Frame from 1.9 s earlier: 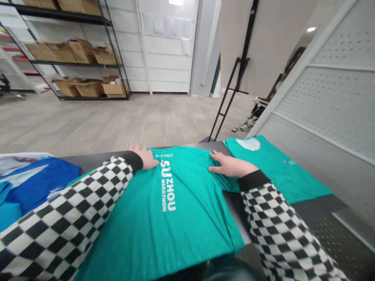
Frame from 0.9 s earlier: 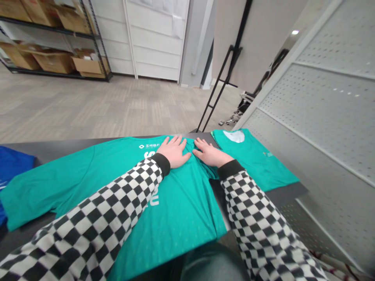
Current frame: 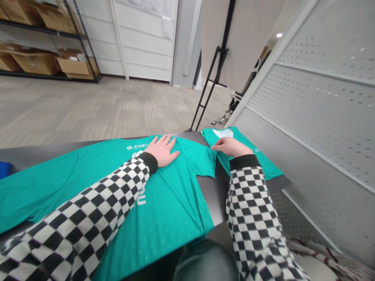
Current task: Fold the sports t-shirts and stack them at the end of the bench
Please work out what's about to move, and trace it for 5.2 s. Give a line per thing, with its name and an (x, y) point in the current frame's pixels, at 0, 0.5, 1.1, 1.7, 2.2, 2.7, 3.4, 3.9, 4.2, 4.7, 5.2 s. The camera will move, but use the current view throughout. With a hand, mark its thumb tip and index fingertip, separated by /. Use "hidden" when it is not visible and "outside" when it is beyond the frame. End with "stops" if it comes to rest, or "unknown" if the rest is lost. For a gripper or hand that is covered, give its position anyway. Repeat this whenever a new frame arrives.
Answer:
teal Suzhou Marathon t-shirt: (138, 197) (143, 194) (164, 189) (159, 187) (154, 190) (155, 190) (154, 193) (152, 193) (151, 193) (149, 194) (144, 185)
left hand: (180, 151)/(175, 138) (185, 150)/(179, 137) (165, 158)/(173, 151) (45, 184)/(46, 164) (60, 171)/(54, 161) (117, 159)/(115, 146) (158, 145)/(159, 141) (176, 151)/(173, 138) (176, 151)/(174, 139) (176, 152)/(174, 139) (201, 189)/(201, 185)
right hand: (212, 147)/(215, 149) (219, 144)/(219, 145) (221, 142)/(221, 143) (173, 150)/(171, 147) (188, 140)/(185, 140) (181, 149)/(178, 142) (185, 143)/(182, 139) (188, 145)/(186, 143) (190, 142)/(186, 141) (186, 144)/(182, 140) (186, 145)/(181, 140)

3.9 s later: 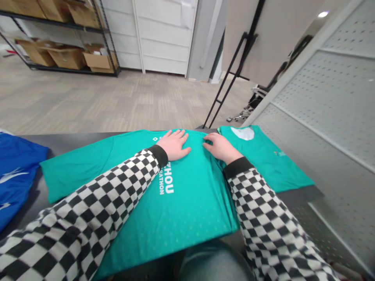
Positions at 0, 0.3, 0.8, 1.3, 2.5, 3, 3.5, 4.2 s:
teal Suzhou Marathon t-shirt: (164, 187) (163, 187) (162, 188) (157, 179) (164, 186) stops
left hand: (191, 148)/(188, 134) (191, 149)/(188, 135) (191, 149)/(188, 135) (217, 191)/(216, 186) (239, 228)/(226, 226) (229, 234)/(248, 226) (225, 242)/(242, 234) (237, 231)/(242, 225)

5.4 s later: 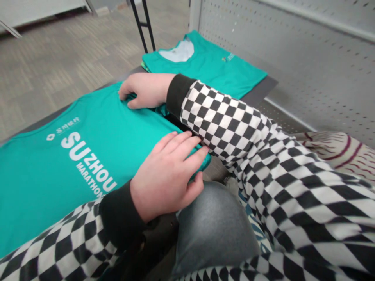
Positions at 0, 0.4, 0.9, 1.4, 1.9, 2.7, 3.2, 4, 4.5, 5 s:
left hand: (199, 172)/(211, 151) (195, 188)/(205, 159) (196, 175)/(186, 179) (191, 175)/(187, 180) (192, 171)/(195, 171) (196, 180)/(193, 183) (195, 177)/(191, 181) (199, 172)/(197, 175) (196, 177)/(211, 158) (196, 184)/(212, 156)

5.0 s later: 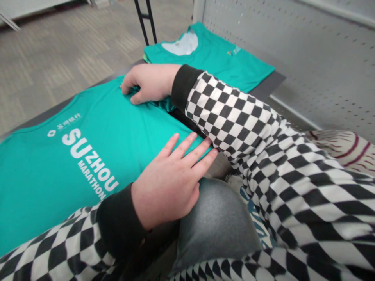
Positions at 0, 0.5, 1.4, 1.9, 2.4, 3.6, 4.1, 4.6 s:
teal Suzhou Marathon t-shirt: (105, 181) (105, 182) (105, 182) (105, 182) (105, 181) (123, 171) stops
left hand: (200, 183)/(218, 155) (196, 176)/(202, 170) (196, 178)/(219, 162) (197, 177)/(218, 156) (195, 164)/(195, 135) outside outside (73, 146)/(54, 126)

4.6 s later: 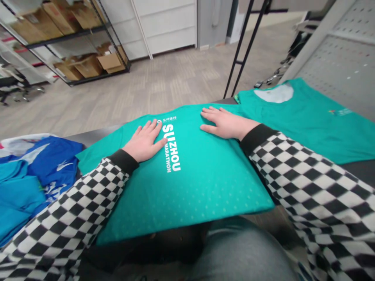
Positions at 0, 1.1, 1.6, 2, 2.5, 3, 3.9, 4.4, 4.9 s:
teal Suzhou Marathon t-shirt: (175, 168) (168, 179) (179, 163) (178, 161) (182, 168) (192, 164) (193, 168) (196, 170) (199, 168)
left hand: (167, 139)/(162, 123) (91, 258)/(109, 224) (82, 158)/(84, 154) (89, 149)/(82, 153) (138, 108)/(141, 99) (162, 109)/(165, 109) (149, 170)/(156, 168) (150, 175)/(157, 171) (151, 176)/(157, 171)
right hand: (200, 129)/(198, 115) (262, 222)/(244, 200) outside outside outside outside (129, 231)/(149, 229) (152, 224)/(156, 233) (162, 243)/(174, 238)

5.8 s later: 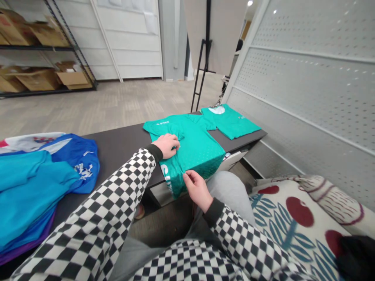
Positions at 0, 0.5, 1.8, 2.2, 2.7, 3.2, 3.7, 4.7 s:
left hand: (175, 150)/(178, 150) (177, 150)/(180, 149) (144, 131)/(147, 128) (152, 121)/(154, 120) (152, 125)/(156, 122) (150, 124)/(154, 119) (153, 121)/(155, 119) (168, 129)/(163, 120)
right hand: (183, 174)/(183, 178) (187, 171)/(186, 178) (186, 141)/(187, 145) (181, 138)/(180, 139) (181, 123)/(181, 123) (188, 121)/(189, 119) (193, 125)/(193, 123) (194, 121)/(195, 119)

